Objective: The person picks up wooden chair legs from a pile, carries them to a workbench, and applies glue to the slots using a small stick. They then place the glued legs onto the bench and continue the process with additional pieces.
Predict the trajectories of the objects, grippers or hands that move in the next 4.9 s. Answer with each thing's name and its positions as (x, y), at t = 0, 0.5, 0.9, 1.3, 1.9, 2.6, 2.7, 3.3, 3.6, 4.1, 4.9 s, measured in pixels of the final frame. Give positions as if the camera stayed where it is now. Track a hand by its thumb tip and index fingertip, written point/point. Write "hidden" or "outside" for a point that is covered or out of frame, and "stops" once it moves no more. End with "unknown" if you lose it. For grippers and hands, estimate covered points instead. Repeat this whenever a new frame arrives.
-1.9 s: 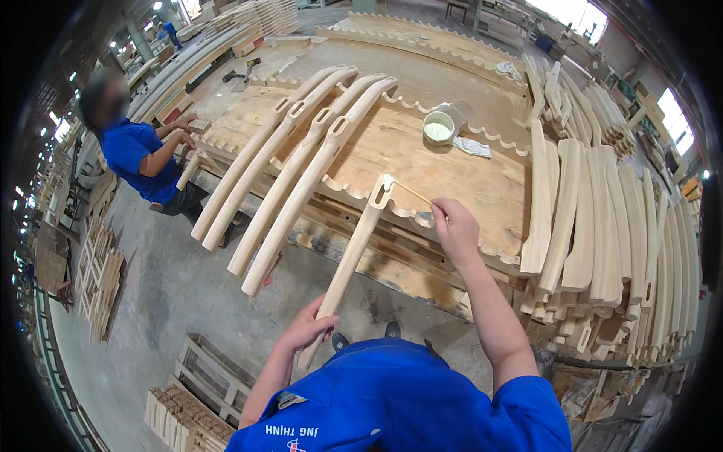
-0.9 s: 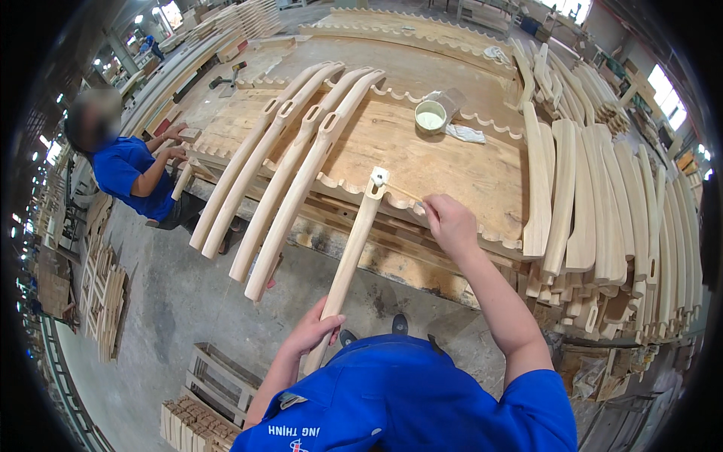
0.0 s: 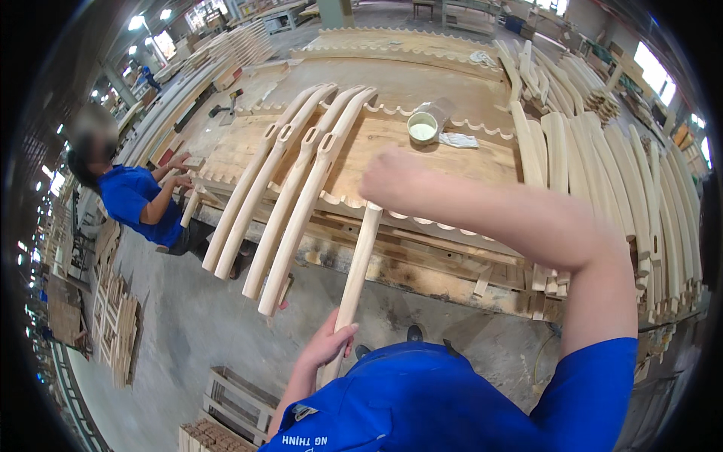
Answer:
thin glue stick: hidden hidden (383, 181) (418, 182) (412, 191) (417, 193) (417, 189) (392, 192) (393, 191) (411, 193) (411, 191)
right hand: (388, 188)/(393, 186) (380, 174)/(382, 173) (401, 169)/(401, 169) (434, 182)/(437, 184) (429, 201)/(433, 199) (439, 197)/(439, 196) (437, 186)/(438, 185) (410, 188)/(413, 186) (419, 189)/(416, 186) (428, 185)/(425, 187) (426, 199)/(424, 195)

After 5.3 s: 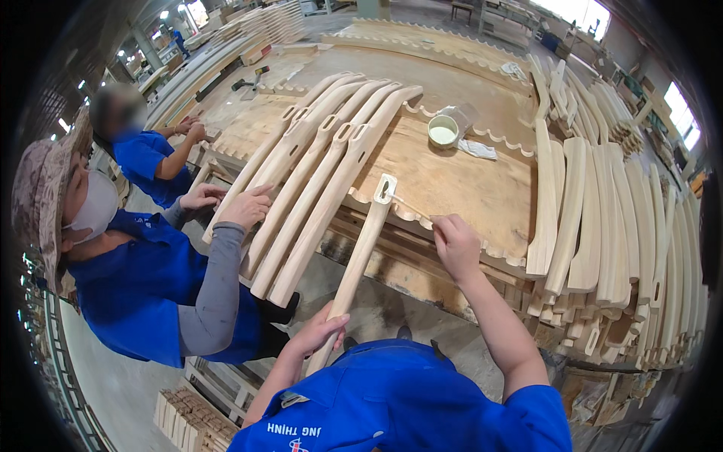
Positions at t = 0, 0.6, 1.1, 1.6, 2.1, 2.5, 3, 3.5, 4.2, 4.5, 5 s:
wooden chair leg with end slot: (354, 269) (355, 270) (355, 272) (355, 272) (356, 273) (357, 275) (348, 263) (221, 98) (220, 112) (211, 123) (211, 123)
thin glue stick: (418, 212) (420, 189) (421, 194) (420, 188) (422, 181) (412, 204) (448, 207) (454, 218) (450, 206) (429, 191) (354, 203)
left hand: (347, 316)/(349, 306) (349, 317)/(350, 309) (349, 317)/(350, 306) (350, 316)/(351, 307) (349, 315)/(350, 306) (351, 317)/(352, 308) (353, 321)/(345, 292) (226, 134)/(215, 129) (230, 127)/(225, 123) (232, 120)/(229, 118) (263, 177)/(252, 182)
right hand: (437, 227)/(435, 222) (437, 203)/(436, 199) (439, 205)/(438, 202) (435, 196)/(435, 194) (436, 193)/(435, 189) (431, 216)/(429, 211) (455, 221)/(449, 218) (457, 234)/(452, 230) (448, 222)/(446, 217) (431, 207)/(428, 204) (363, 214)/(353, 212)

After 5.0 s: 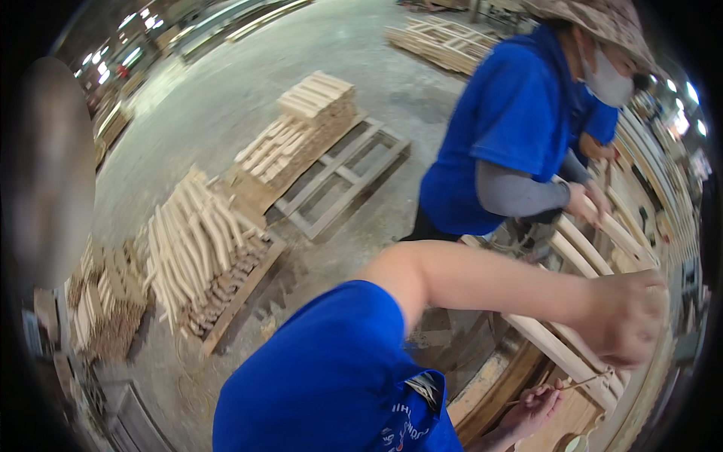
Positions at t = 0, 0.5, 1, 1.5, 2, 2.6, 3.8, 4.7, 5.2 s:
thin glue stick: (565, 388) (419, 242) (301, 221) outside hidden hidden hidden outside outside
left hand: (631, 355)/(631, 343) (280, 344)/(278, 346) (286, 282)/(290, 283) (428, 373)/(434, 372) outside unknown
right hand: (554, 396)/(557, 384) (411, 260)/(407, 256) (304, 250)/(302, 243) outside unknown

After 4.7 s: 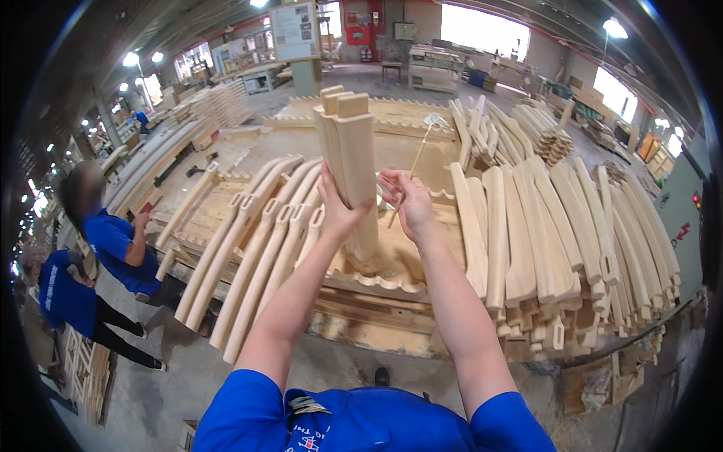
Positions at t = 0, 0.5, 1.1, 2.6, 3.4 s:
thin glue stick: (411, 173) (394, 162) (383, 199) (275, 250) (199, 326)
bunch of curved wooden rails with tenons: (350, 181) (344, 181) (180, 264) (150, 341) (141, 373)
left hand: (372, 202)/(320, 161) (364, 205)/(313, 171) (155, 276)/(167, 253) (117, 349)/(129, 346) (110, 377)/(120, 375)
right hand: (404, 170)/(387, 171) (386, 164)/(377, 171) (391, 193)/(393, 193) (285, 248)/(285, 254) (213, 315)/(215, 313)

